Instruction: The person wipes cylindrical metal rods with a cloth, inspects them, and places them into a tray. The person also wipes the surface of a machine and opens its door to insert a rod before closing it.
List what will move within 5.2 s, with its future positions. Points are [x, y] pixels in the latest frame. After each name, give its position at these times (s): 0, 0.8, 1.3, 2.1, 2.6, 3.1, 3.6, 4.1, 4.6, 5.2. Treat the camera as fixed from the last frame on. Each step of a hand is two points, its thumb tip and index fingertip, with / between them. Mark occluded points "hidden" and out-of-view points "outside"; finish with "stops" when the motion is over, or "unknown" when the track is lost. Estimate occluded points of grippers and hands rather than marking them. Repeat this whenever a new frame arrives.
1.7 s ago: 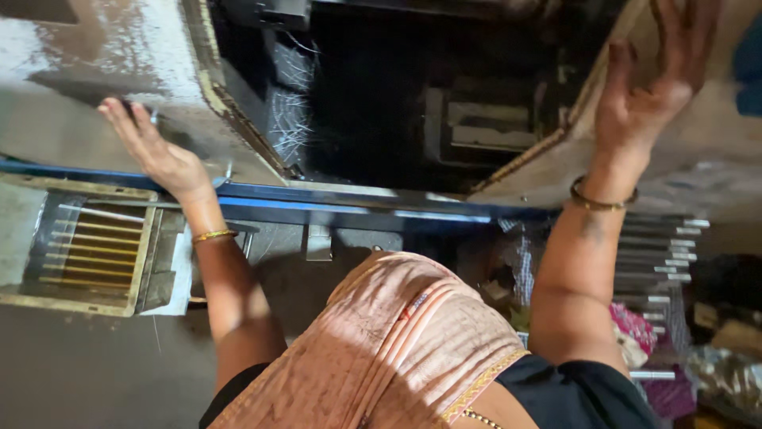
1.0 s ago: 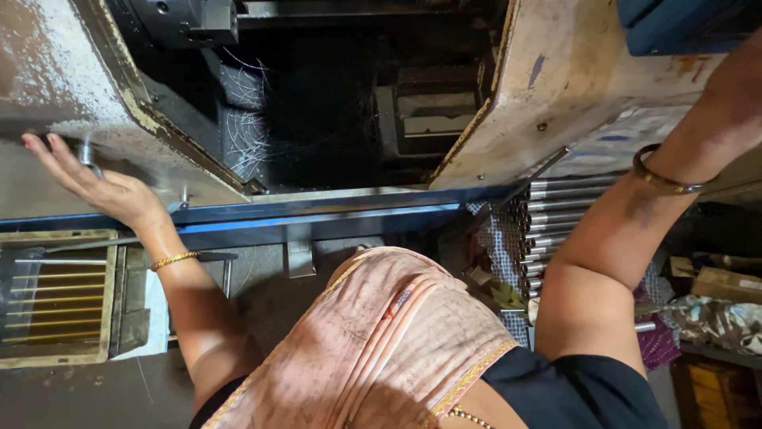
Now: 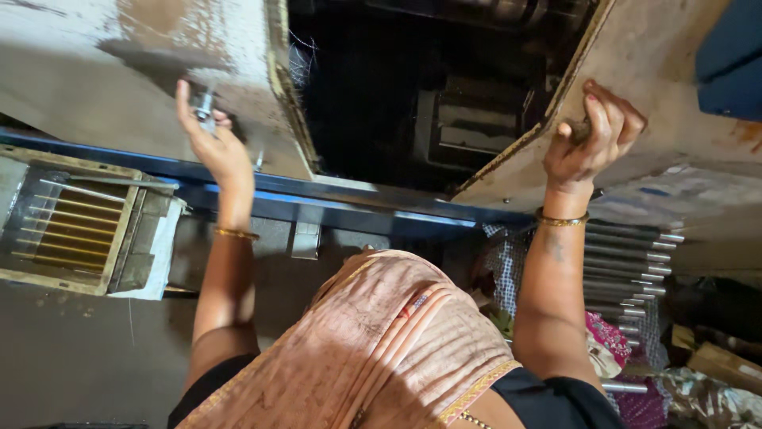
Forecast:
beige sliding machine door with handle: [137, 77] [267, 72] [309, 75] [301, 133] stops
white and pink cloth: [605, 346] [605, 346] [605, 346] [605, 346] [605, 346] [618, 415] outside outside outside outside
left hand: [219, 125]/[184, 83] [410, 162]/[428, 155] [441, 176]/[458, 173] [372, 235]/[393, 214] [273, 374]/[280, 361] [366, 333]/[372, 323] [547, 332]/[554, 317] [624, 349]/[634, 353] [612, 318]/[631, 322] [641, 373]/[644, 346]
right hand: [560, 121]/[586, 93] [568, 114]/[584, 92] [558, 118]/[575, 94] [601, 237]/[563, 184] [551, 335]/[522, 303] [547, 362]/[572, 360] [648, 398]/[666, 377] [643, 386]/[628, 336] [612, 365]/[588, 328] [695, 364]/[636, 310]

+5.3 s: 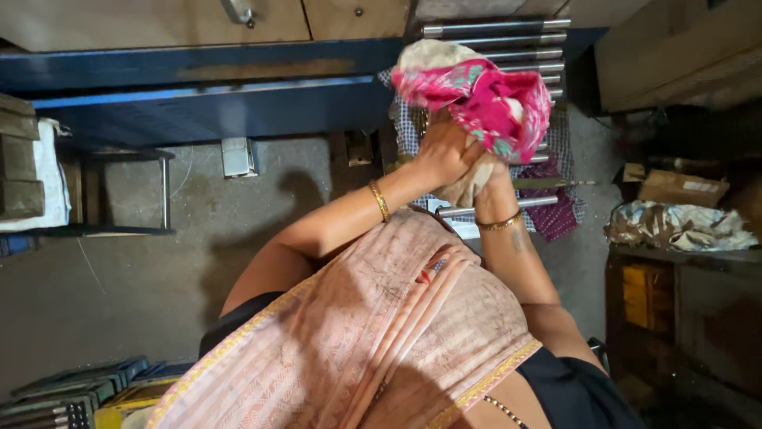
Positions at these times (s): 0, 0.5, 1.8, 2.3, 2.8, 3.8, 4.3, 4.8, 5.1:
white and pink cloth: [474, 101] [452, 121] [409, 94] [438, 80] [412, 77] [422, 97] [443, 60] [445, 71] [453, 87]
left hand: [489, 138]/[485, 118] [465, 82]/[453, 99] [400, 47]/[415, 47] [453, 88]/[454, 60] [419, 40]/[427, 26] [420, 66]/[442, 62] [438, 72]/[440, 56] [461, 100]/[466, 76] [447, 79]/[455, 69]
right hand: [516, 109]/[468, 80] [467, 129]/[422, 127] [562, 116]/[513, 50] [520, 125]/[490, 59] [562, 114]/[491, 61] [550, 119]/[489, 51] [475, 166]/[472, 79] [423, 146]/[418, 119] [423, 155]/[415, 118]

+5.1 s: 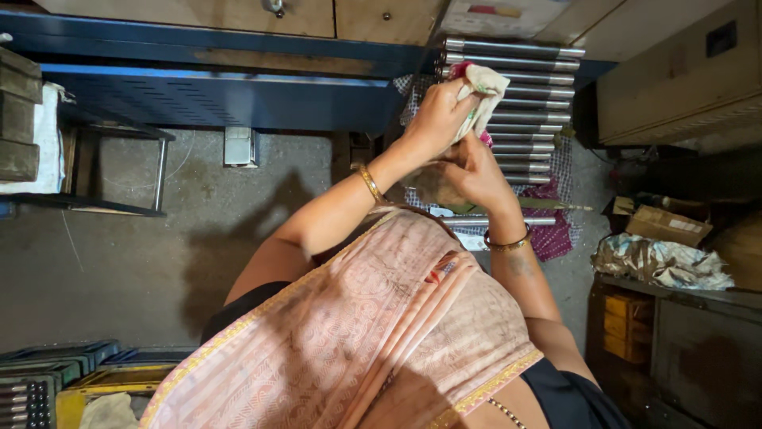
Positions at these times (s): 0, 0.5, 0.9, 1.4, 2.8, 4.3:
white and pink cloth: [474, 105] [443, 100] [473, 118] [480, 138] [424, 167] [402, 92]
shiny hollow metal rod: [492, 220] [492, 220] [492, 220] [492, 220] [506, 224] [421, 141]
left hand: [476, 96]/[484, 87] [438, 47]/[462, 55] [488, 106]/[503, 100] [476, 175]/[475, 168] [427, 152]/[436, 151] [396, 63]/[395, 64]
right hand: [443, 167]/[439, 130] [493, 152]/[496, 116] [511, 147]/[469, 124] [496, 137]/[493, 124] [464, 209]/[461, 218] [441, 179]/[449, 167]

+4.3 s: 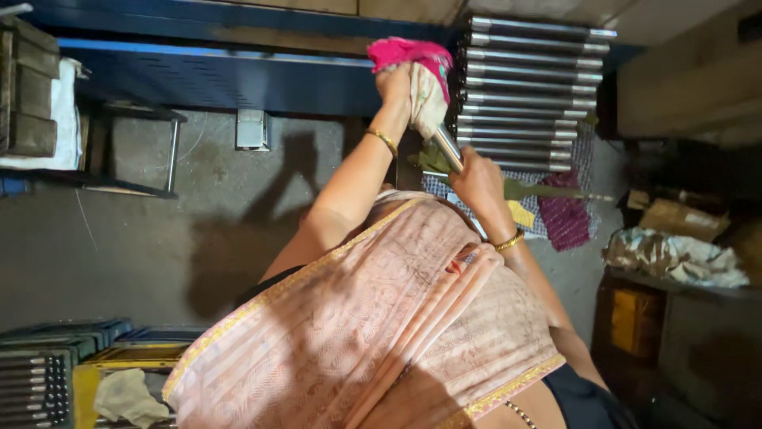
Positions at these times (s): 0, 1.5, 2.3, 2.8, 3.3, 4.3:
white and pink cloth: [419, 77] [461, 68] [481, 146] [463, 145] [484, 196] [616, 131]
shiny hollow metal rod: [436, 129] [447, 78] [468, 71] [422, 87] [418, 83] [370, 97]
left hand: [414, 46]/[413, 47] [463, 69]/[469, 59] [490, 130]/[502, 93] [424, 37]/[416, 73] [428, 78]/[413, 102] [348, 50]/[344, 82]
right hand: [455, 169]/[464, 156] [581, 127]/[529, 94] [473, 164]/[477, 131] [461, 169]/[479, 138] [490, 223]/[460, 173] [566, 140]/[590, 135]

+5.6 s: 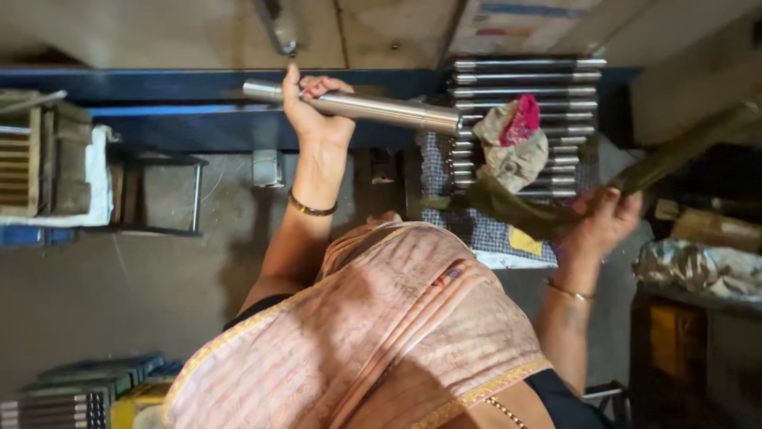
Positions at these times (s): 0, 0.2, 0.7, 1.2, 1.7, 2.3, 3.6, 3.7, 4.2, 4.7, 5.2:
shiny hollow metal rod: [354, 107] [331, 99] [322, 98] [332, 122] [211, 117] [184, 170] [389, 202] [383, 212] [368, 246] [382, 236] [421, 210]
thin cleaning stick wrapped in green cloth: [589, 205] [569, 183] [570, 201] [494, 223] [372, 223] [259, 174] [397, 200] [405, 208] [415, 248] [487, 247] [487, 218]
left hand: [286, 64]/[299, 91] [258, 57]/[275, 83] [252, 52]/[270, 81] [294, 71]/[310, 107] [94, 33]/[129, 76] [153, 130]/[173, 152] [392, 219]/[386, 219] [382, 224]/[382, 219] [384, 251]/[389, 249] [395, 251]/[397, 242] [430, 222]/[430, 216]
right hand: [611, 188]/[613, 181] [593, 204]/[593, 185] [586, 199]/[567, 182] [476, 237]/[504, 183] [487, 329]/[493, 318] [511, 308]/[469, 283] [463, 167]/[446, 163] [454, 182]/[439, 183] [485, 241]/[475, 239] [543, 244]/[517, 225] [511, 209]/[500, 204]

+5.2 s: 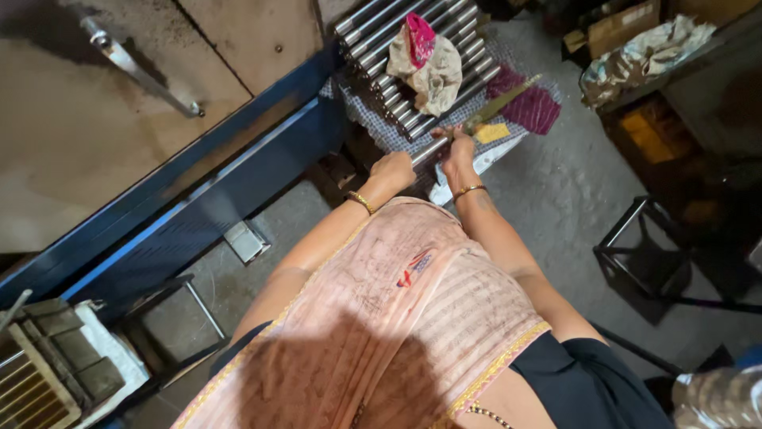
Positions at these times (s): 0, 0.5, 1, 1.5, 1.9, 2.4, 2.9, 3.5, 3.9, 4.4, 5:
shiny hollow metal rod: [395, 170] [342, 154] [369, 133] [377, 143] [387, 190] [357, 265] [278, 313] [312, 299] [230, 256] [321, 264] [319, 278]
thin cleaning stick wrapped in green cloth: [450, 137] [511, 115] [467, 103] stops
left hand: [410, 174]/[405, 169] [361, 150]/[356, 149] [390, 137]/[382, 129] [396, 157]/[391, 144] [400, 203]/[392, 194] [371, 258]/[368, 245] [307, 313]/[304, 302] [332, 304]/[325, 292] [173, 247]/[192, 259] [304, 217]/[312, 232] [331, 226]/[345, 244]
right hand: [463, 115]/[452, 117] [563, 101]/[547, 103] [460, 94]/[471, 82] [431, 171]/[425, 143] [394, 211]/[387, 182] [345, 302]/[340, 270] [338, 332]/[335, 296] [349, 328]/[343, 286] [364, 278]/[369, 228] [305, 332]/[310, 290] [277, 357]/[272, 319]

